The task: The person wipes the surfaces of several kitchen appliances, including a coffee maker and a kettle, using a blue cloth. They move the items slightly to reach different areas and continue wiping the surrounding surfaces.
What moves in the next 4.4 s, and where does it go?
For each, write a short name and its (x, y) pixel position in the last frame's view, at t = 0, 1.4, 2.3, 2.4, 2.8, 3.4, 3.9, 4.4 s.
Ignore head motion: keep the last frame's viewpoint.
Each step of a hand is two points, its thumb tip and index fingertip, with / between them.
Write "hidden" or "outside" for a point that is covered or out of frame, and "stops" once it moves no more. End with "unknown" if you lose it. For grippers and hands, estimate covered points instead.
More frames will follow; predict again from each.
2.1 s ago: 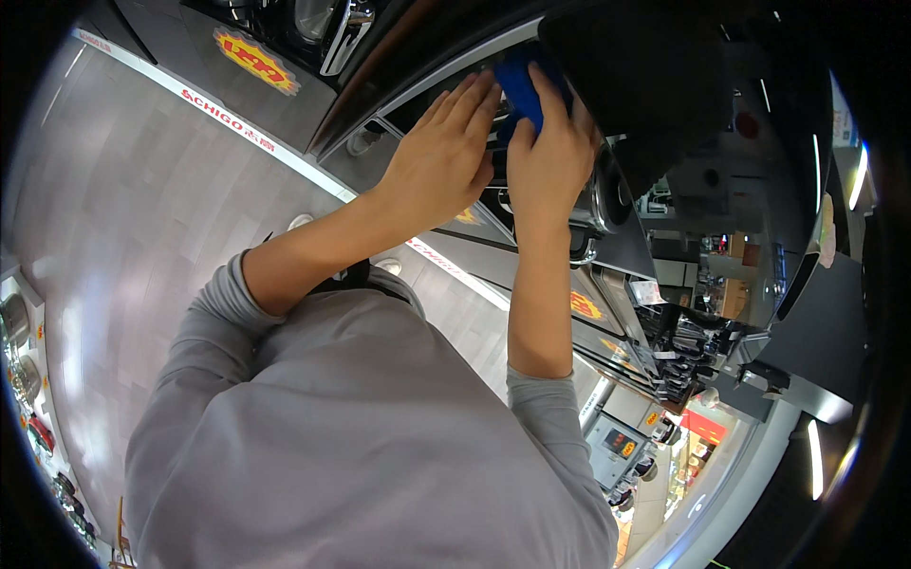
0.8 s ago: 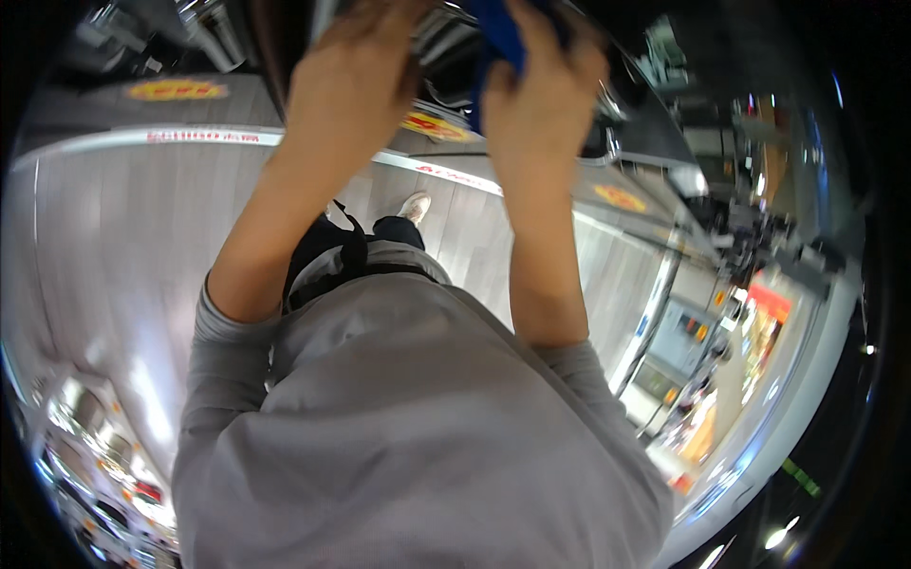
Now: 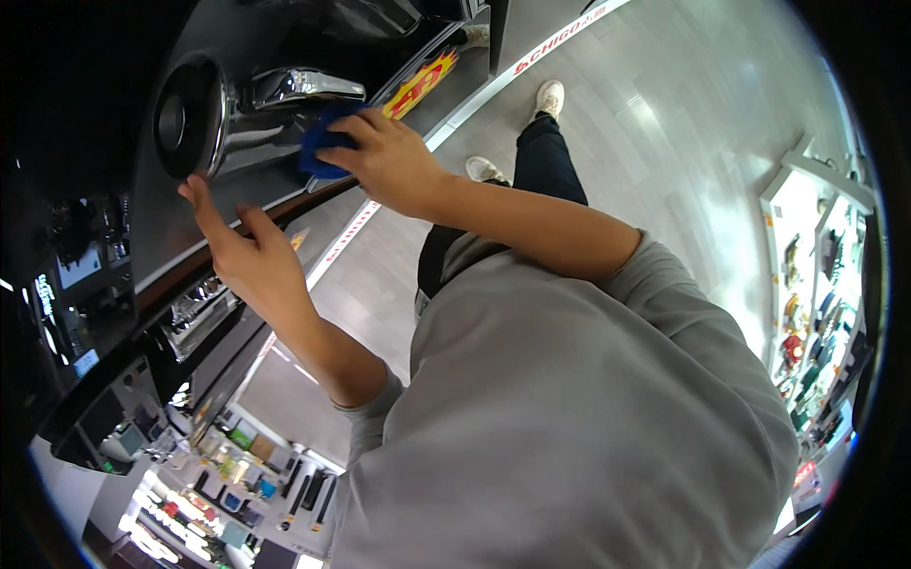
blue cloth: (327, 139) (361, 124) hidden hidden hidden (306, 180) (353, 134) (442, 53)
left hand: (237, 209)/(195, 176) (224, 207)/(192, 188) (238, 206)/(207, 180) (240, 205)/(209, 178) (241, 213)/(210, 172) (231, 222)/(199, 193) stops
right hand: (360, 168)/(321, 155) (387, 152)/(376, 100) (211, 137)/(197, 105) (223, 110)/(213, 86) (231, 105)/(197, 92) (336, 189)/(299, 180) (382, 150)/(346, 136) (477, 72)/(441, 39)

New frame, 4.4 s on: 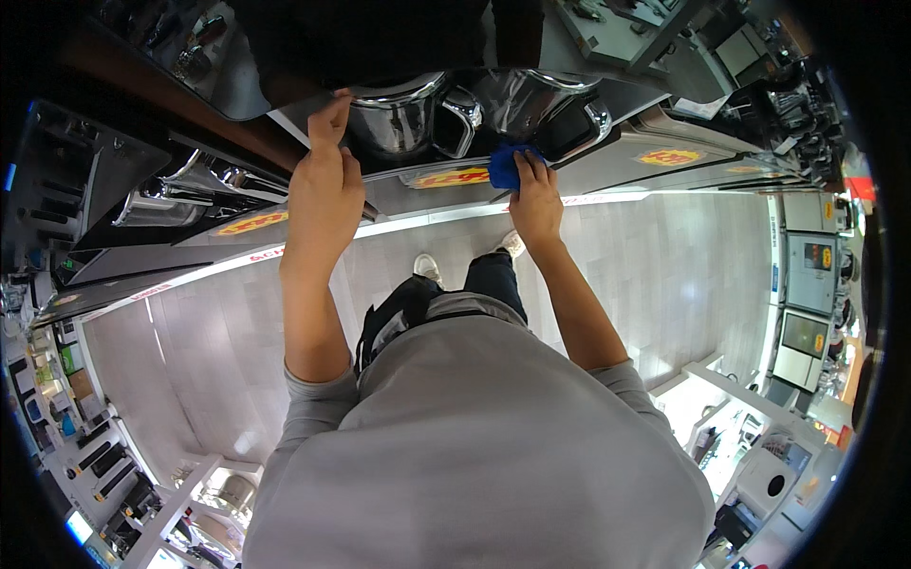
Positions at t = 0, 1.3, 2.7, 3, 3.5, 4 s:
blue cloth: (510, 165) (572, 93) (596, 63) (597, 69) (584, 118) (494, 144)
left hand: (340, 154)/(341, 103) (495, 80)/(488, 87) (494, 87)/(487, 92) (488, 95)/(492, 88) (489, 99)/(487, 98) (495, 89)/(475, 96)
right hand: (520, 193)/(518, 156) (536, 38)/(545, 27) (573, 30)/(582, 12) (599, 41)/(613, 21) (596, 145)/(621, 106) (480, 183)/(487, 143)

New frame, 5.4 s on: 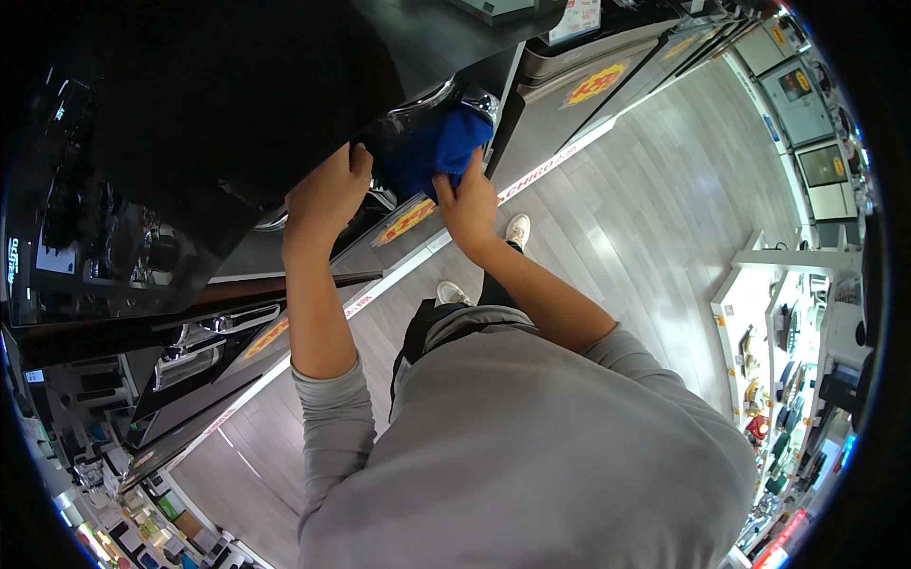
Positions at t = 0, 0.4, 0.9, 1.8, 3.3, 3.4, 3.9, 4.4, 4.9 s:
blue cloth: (444, 148) (438, 185) (508, 160) (383, 256) (433, 247) (426, 247) (350, 275) (396, 258) (409, 247)
left hand: (362, 154)/(351, 130) (363, 153)/(346, 127) (359, 155)/(350, 120) (336, 171)/(345, 144) (420, 272)/(423, 247) (416, 279)/(411, 257) (347, 304)/(342, 289) (359, 277)/(353, 274) (375, 273)/(369, 272)
right hand: (438, 175)/(467, 145) (449, 206)/(460, 175) (507, 166)/(509, 163) (386, 238)/(386, 245) (431, 256)/(436, 253) (426, 247)/(427, 258) (363, 260)/(356, 284) (417, 249)/(401, 270) (431, 226)/(415, 252)

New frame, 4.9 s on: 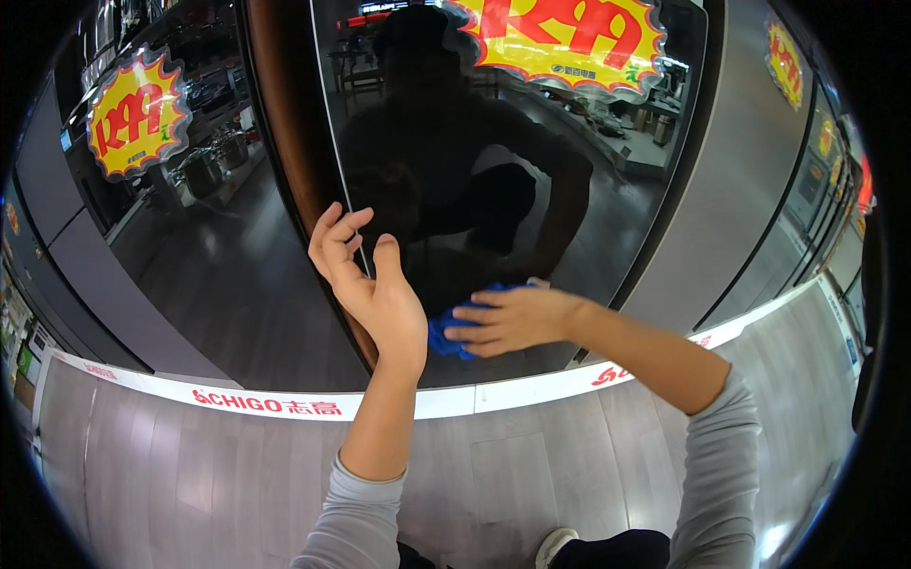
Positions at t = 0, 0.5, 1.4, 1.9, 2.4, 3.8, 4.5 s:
blue cloth: (464, 324) (486, 22) (510, 315) (522, 338) (553, 288) (563, 354) (413, 384)
left hand: (378, 236)/(370, 214) (402, 243)/(379, 217) (503, 337)/(491, 323) (509, 360)/(503, 349) (538, 324)/(568, 297) (540, 364)/(571, 352) (394, 393)/(421, 388)
right hand: (523, 311)/(472, 337) (558, 22)/outside (511, 346)/(508, 331) (526, 357)/(524, 351) (558, 310)/(563, 298) (715, 269)/(725, 267) (710, 272)/(719, 266)

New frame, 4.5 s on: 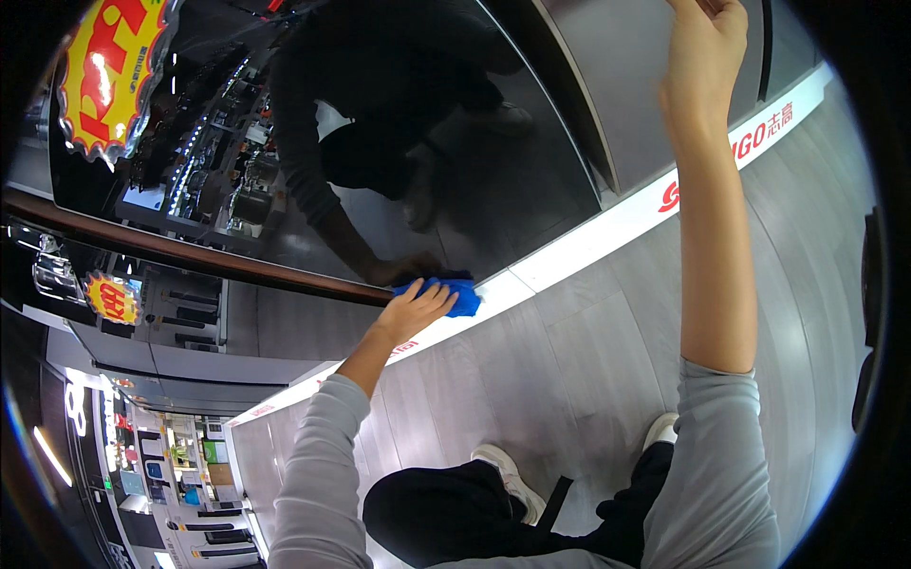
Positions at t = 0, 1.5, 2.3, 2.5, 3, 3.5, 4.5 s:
blue cloth: (447, 296) (423, 190) (327, 135) (345, 126) (504, 214) (549, 255) (430, 286)
left hand: (434, 313)/(456, 297) (441, 209)/(399, 195) (342, 173)/(276, 148) (363, 170)/(285, 136) (503, 246)/(493, 222) (538, 298)/(537, 259) (405, 282)/(419, 277)
right hand: outside (456, 218)/(425, 204) (397, 118)/(327, 93) (408, 92)/(328, 62) (547, 222)/(516, 204) (586, 256)/(566, 239) (437, 288)/(439, 283)

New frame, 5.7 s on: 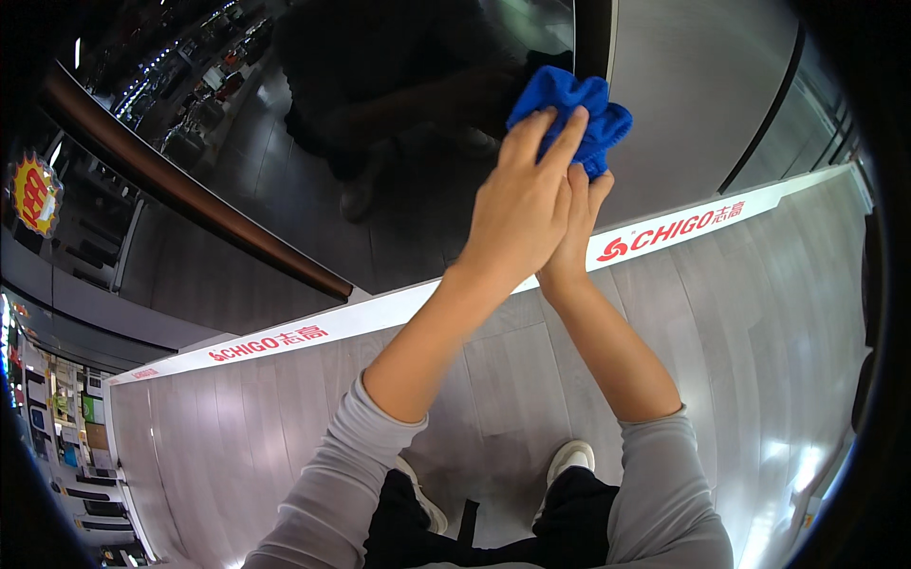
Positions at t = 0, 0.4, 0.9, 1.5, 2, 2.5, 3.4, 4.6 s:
blue cloth: (572, 117) (536, 132) (360, 203) (312, 255) (445, 216) (559, 207) (459, 269) (374, 205)
left hand: (566, 170)/(578, 117) (532, 193)/(535, 136) (373, 239)/(331, 195) (309, 272)/(283, 243) (460, 246)/(437, 215) (572, 254)/(557, 212) (459, 295)/(457, 272) (399, 257)/(359, 210)
right hand: (572, 163)/(569, 156) (532, 181)/(549, 163) (388, 240)/(389, 213) (328, 315)/(342, 257) (447, 245)/(473, 221) (555, 234)/(569, 217) (444, 290)/(461, 276) (359, 268)/(396, 195)

